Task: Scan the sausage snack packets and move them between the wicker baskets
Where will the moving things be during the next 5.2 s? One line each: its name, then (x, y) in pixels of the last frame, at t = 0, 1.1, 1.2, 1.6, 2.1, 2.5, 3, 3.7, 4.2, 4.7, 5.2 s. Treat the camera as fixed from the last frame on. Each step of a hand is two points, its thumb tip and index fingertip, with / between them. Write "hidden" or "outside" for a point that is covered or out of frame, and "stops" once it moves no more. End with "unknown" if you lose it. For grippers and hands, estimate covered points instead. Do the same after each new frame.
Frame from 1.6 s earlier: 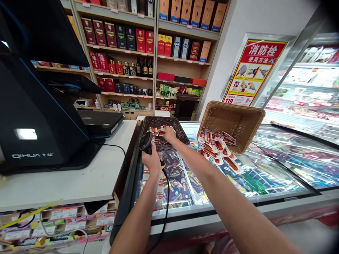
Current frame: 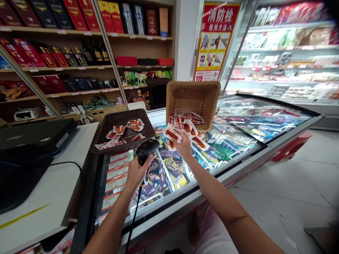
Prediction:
black barcode scanner: (147, 150) (87, 160) (89, 160) (108, 151) (140, 149) (147, 151) (149, 152) (148, 151) (106, 151) (92, 159) (100, 155)
sausage snack packet: hidden (131, 142) (133, 139) (139, 127) (172, 137) (171, 137) (169, 137) (177, 129) hidden hidden hidden
left hand: (152, 156)/(148, 165) (91, 155)/(101, 160) (95, 155)/(103, 159) (115, 149)/(118, 155) (147, 153)/(144, 161) (153, 158)/(146, 166) (154, 158)/(146, 167) (154, 158)/(147, 166) (113, 149)/(117, 155) (97, 155)/(106, 160) (107, 153)/(113, 158)
right hand: (173, 137)/(176, 130) (127, 139)/(128, 135) unknown

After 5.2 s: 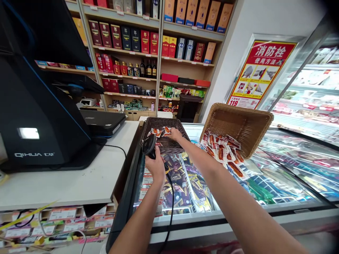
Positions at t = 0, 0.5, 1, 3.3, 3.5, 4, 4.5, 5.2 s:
black barcode scanner: (150, 146) (164, 146) (185, 153) (154, 148) (161, 148) (184, 152) (186, 153) (181, 152)
sausage snack packet: (167, 131) (195, 141) (208, 142) hidden hidden hidden hidden hidden
sausage snack packet: hidden hidden hidden hidden (189, 131) (209, 144) (204, 145) (217, 146)
left hand: (156, 146)/(156, 152) (172, 148)/(168, 155) (193, 159)/(186, 165) (161, 148)/(161, 155) (168, 148)/(166, 155) (191, 158)/(183, 165) (193, 160)/(185, 166) (189, 157)/(182, 164)
right hand: (167, 137)/(170, 132) (201, 145)/(199, 146) (211, 147)/(209, 142) unknown

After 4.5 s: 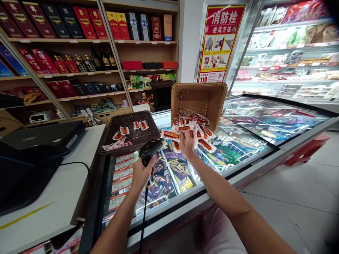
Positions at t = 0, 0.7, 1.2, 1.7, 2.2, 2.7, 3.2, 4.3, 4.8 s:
black barcode scanner: (149, 150) (144, 151) (110, 159) (108, 163) (135, 149) (148, 151) (149, 150) (129, 153) (137, 151)
sausage snack packet: (171, 135) (185, 130) hidden hidden hidden hidden hidden hidden hidden
sausage snack packet: (124, 131) (124, 131) (124, 131) (123, 132) (162, 131) (167, 136) (168, 135) hidden hidden
left hand: (156, 155)/(152, 163) (152, 153)/(149, 162) (116, 155)/(121, 161) (113, 158)/(120, 164) (142, 152)/(142, 160) (154, 155)/(152, 163) (157, 156)/(152, 164) (136, 154)/(137, 157) (144, 153)/(144, 158)
right hand: (180, 132)/(178, 134) (192, 128)/(190, 128) (136, 129)/(139, 127) (120, 132)/(124, 132) (164, 134)/(165, 128) (171, 139)/(171, 132) (172, 138)/(173, 132) (141, 129)/(142, 125) (148, 126)/(146, 122)

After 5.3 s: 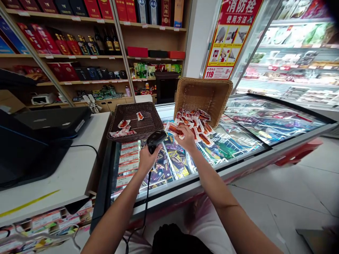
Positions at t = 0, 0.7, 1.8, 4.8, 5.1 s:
black barcode scanner: (155, 141) (154, 140) (128, 141) (112, 145) (112, 144)
sausage snack packet: (174, 130) (182, 123) hidden hidden hidden
left hand: (161, 145)/(156, 152) (160, 143)/(156, 150) (133, 142)/(136, 142) (119, 142)/(123, 145) (119, 141)/(122, 145)
right hand: (178, 134)/(175, 129) (184, 126)/(184, 121) (132, 118)/(134, 119) (121, 126)/(126, 120) (121, 124)/(122, 121)

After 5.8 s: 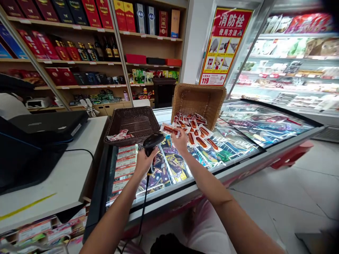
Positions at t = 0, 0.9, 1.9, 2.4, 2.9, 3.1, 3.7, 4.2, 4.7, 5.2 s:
black barcode scanner: (152, 143) (154, 143) (138, 141) (101, 151) (120, 144) (134, 140) (153, 143) (152, 143) (139, 141) (97, 153)
sausage snack packet: hidden hidden hidden (122, 138) (138, 122) (159, 129) (173, 129) (176, 128) hidden hidden
left hand: (159, 148)/(154, 154) (160, 147)/(156, 155) (146, 142)/(144, 150) (109, 147)/(115, 152) (127, 142)/(129, 148) (143, 142)/(142, 150) (160, 148)/(156, 153) (159, 148)/(155, 155) (147, 143)/(145, 150) (104, 148)/(110, 152)
right hand: (173, 134)/(173, 131) (175, 134)/(175, 130) (199, 122)/(200, 118) (117, 136)/(125, 130) (139, 125)/(140, 121) (164, 131)/(161, 133) (177, 132)/(173, 135) (180, 131)/(175, 131) (190, 127)/(187, 123) (128, 140)/(118, 138)

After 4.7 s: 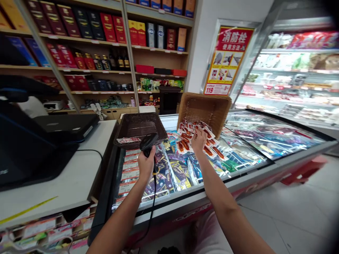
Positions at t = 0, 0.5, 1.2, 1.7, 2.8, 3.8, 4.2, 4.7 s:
black barcode scanner: (148, 144) (108, 152) (142, 143) (160, 147) (104, 149) (124, 144) (158, 146) (165, 148)
sausage snack packet: (133, 140) (128, 141) (174, 130) (181, 133) hidden hidden hidden hidden
sausage snack packet: (122, 140) (122, 140) (122, 140) (122, 140) (122, 140) (155, 126) (184, 135) (187, 133)
left hand: (156, 146)/(153, 153) (115, 149)/(120, 153) (150, 145)/(149, 152) (167, 152)/(163, 160) (112, 144)/(116, 151) (132, 142)/(134, 149) (165, 150)/(161, 156) (172, 154)/(167, 161)
right hand: (196, 133)/(193, 129) (136, 143)/(126, 141) (172, 132)/(174, 130) (180, 133)/(182, 133) (173, 125)/(175, 121) (153, 130)/(159, 126) (183, 138)/(187, 133) (186, 138)/(188, 136)

